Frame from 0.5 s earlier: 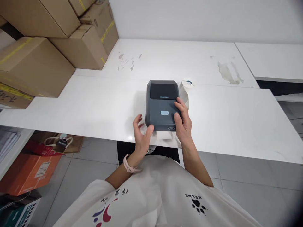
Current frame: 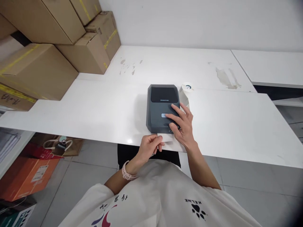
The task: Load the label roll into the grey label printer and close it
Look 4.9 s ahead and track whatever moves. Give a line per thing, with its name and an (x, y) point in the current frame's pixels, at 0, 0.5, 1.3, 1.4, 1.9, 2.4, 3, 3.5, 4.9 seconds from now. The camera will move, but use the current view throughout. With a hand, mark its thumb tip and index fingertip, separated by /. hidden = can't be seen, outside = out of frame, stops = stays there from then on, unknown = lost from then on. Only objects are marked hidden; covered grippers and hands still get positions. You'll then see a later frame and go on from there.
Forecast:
grey label printer: (163, 108) (165, 107) (164, 86) (164, 86) (164, 89) (165, 89) (163, 89) (162, 86) (163, 94)
small narrow label roll: (165, 137) (165, 136) (161, 108) (161, 108) (217, 112) (197, 106) stops
large wide label roll: (187, 90) (187, 90) (187, 90) (187, 90) (187, 90) (187, 90) (172, 98) (160, 104) (165, 140)
left hand: (162, 135)/(160, 148) (136, 120)/(139, 120) (151, 109)/(148, 93) (150, 110)/(148, 93) (150, 109)/(148, 93) (150, 109)/(148, 93) (150, 109)/(148, 93) (149, 110)/(148, 93) (147, 116)/(141, 107)
right hand: (171, 122)/(166, 116) (174, 129)/(179, 109) (165, 97)/(158, 98) (163, 103)/(158, 104) (215, 116)/(209, 107) (201, 102)/(200, 90) unknown

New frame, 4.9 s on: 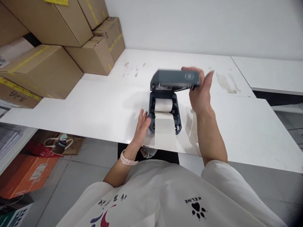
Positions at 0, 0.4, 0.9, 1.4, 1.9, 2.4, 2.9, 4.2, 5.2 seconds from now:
grey label printer: (166, 96) (166, 109) (166, 109) (165, 110) (166, 110) (168, 94) (165, 91) stops
small narrow label roll: (193, 126) (193, 126) (193, 126) (193, 126) (193, 126) (193, 126) (193, 126) (193, 126) (159, 111)
large wide label roll: (164, 105) (164, 105) (164, 105) (166, 141) (188, 95) stops
left hand: (150, 116)/(143, 108) (157, 115)/(147, 106) (155, 122)/(148, 113) (167, 142)/(160, 152) (147, 123)/(147, 113) (150, 106)/(149, 96) (152, 110)/(151, 102) (151, 110)/(152, 103) (155, 109)/(152, 101)
right hand: (179, 89)/(175, 78) (176, 115)/(184, 101) (174, 117)/(180, 105) (171, 114)/(182, 98) (183, 115)/(182, 104) (199, 90)/(197, 72) (178, 66)/(189, 45) (197, 101)/(195, 90) (164, 117)/(159, 115)

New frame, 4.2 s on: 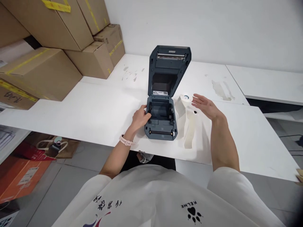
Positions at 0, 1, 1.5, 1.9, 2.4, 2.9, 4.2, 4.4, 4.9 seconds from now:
grey label printer: (162, 96) (162, 98) (161, 97) (161, 98) (163, 115) (162, 115) (163, 108) (163, 98) (163, 95)
small narrow label roll: (192, 114) (157, 116) (158, 117) (159, 118) (161, 142) (161, 142) (161, 142) (161, 142) (158, 115)
left hand: (148, 115)/(149, 108) (152, 114)/(149, 105) (154, 113)/(150, 105) (160, 130)/(144, 113) (145, 117)/(140, 108) (155, 125)/(147, 113) (146, 114)/(145, 109) (153, 113)/(148, 103) (149, 114)/(148, 101)
right hand: (193, 107)/(191, 97) (160, 123)/(156, 120) (158, 136)/(153, 129) (184, 67)/(183, 53) (180, 118)/(169, 111) (172, 124)/(179, 109) (185, 111)/(196, 85) (188, 67)/(198, 44) (163, 106)/(157, 106)

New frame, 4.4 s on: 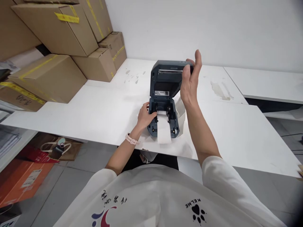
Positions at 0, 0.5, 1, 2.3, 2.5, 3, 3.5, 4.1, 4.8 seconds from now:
grey label printer: (164, 98) (164, 95) (164, 97) (163, 98) (164, 93) (162, 97) (163, 97) (164, 97) (164, 113)
small narrow label roll: (162, 115) (161, 113) (196, 120) (186, 116) stops
large wide label roll: (180, 107) (180, 107) (180, 107) (164, 105) (162, 105) (161, 110) (162, 109) (164, 144) (164, 144)
left hand: (155, 112)/(150, 103) (151, 114)/(150, 101) (151, 113)/(149, 101) (151, 114)/(147, 99) (150, 114)/(147, 100) (151, 113)/(148, 101) (154, 113)/(149, 105) (155, 125)/(144, 114) (158, 123)/(151, 115)
right hand: (187, 68)/(195, 48) (165, 106)/(159, 106) (197, 128)/(191, 123) unknown

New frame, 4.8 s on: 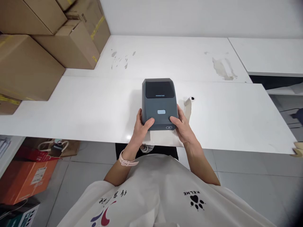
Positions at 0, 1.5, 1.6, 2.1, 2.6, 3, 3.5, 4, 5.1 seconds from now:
grey label printer: (160, 105) (159, 106) (159, 106) (159, 86) (158, 81) (158, 78) (158, 84) stops
small narrow label roll: (190, 101) (190, 101) (190, 101) (190, 101) (190, 101) (190, 101) (191, 102) (191, 102) (151, 108)
large wide label roll: (162, 137) (162, 137) (162, 137) (162, 137) (156, 100) (160, 99) (189, 84) (183, 87) (183, 87)
left hand: (153, 117)/(144, 107) (143, 123)/(140, 110) (141, 123)/(140, 110) (148, 104)/(141, 90) (146, 106)/(144, 92) (146, 106)/(146, 92) (146, 106)/(143, 91) (146, 106)/(143, 91) (151, 103)/(143, 91)
right hand: (169, 116)/(174, 102) (167, 114)/(176, 95) (173, 114)/(177, 98) (193, 45)/(196, 28) (151, 93)/(150, 80) (160, 108)/(150, 81) (184, 89)/(191, 64) (191, 106)/(188, 100) (158, 121)/(152, 117)

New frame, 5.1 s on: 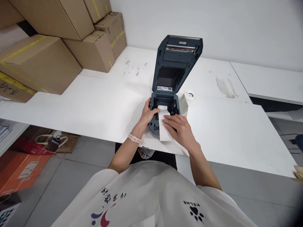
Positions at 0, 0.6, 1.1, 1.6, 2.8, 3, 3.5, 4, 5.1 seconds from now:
grey label printer: (166, 93) (168, 93) (170, 111) (168, 111) (172, 107) (169, 96) (168, 92) (168, 93) (166, 94)
small narrow label roll: (163, 112) (165, 114) (170, 137) (170, 137) (170, 137) (170, 137) (165, 111) (201, 118) (198, 113)
left hand: (159, 109)/(153, 97) (166, 122)/(152, 104) (152, 112)/(145, 104) (161, 122)/(151, 110) (150, 110)/(148, 104) (159, 109)/(152, 97) (152, 111)/(152, 94) stops
right hand: (165, 125)/(159, 122) (209, 54)/(207, 44) (189, 110)/(178, 108) (178, 120)/(173, 114) (180, 103)/(198, 70) (194, 47)/(210, 6) (165, 104)/(163, 106) (198, 122)/(190, 115) (186, 103)/(179, 89)

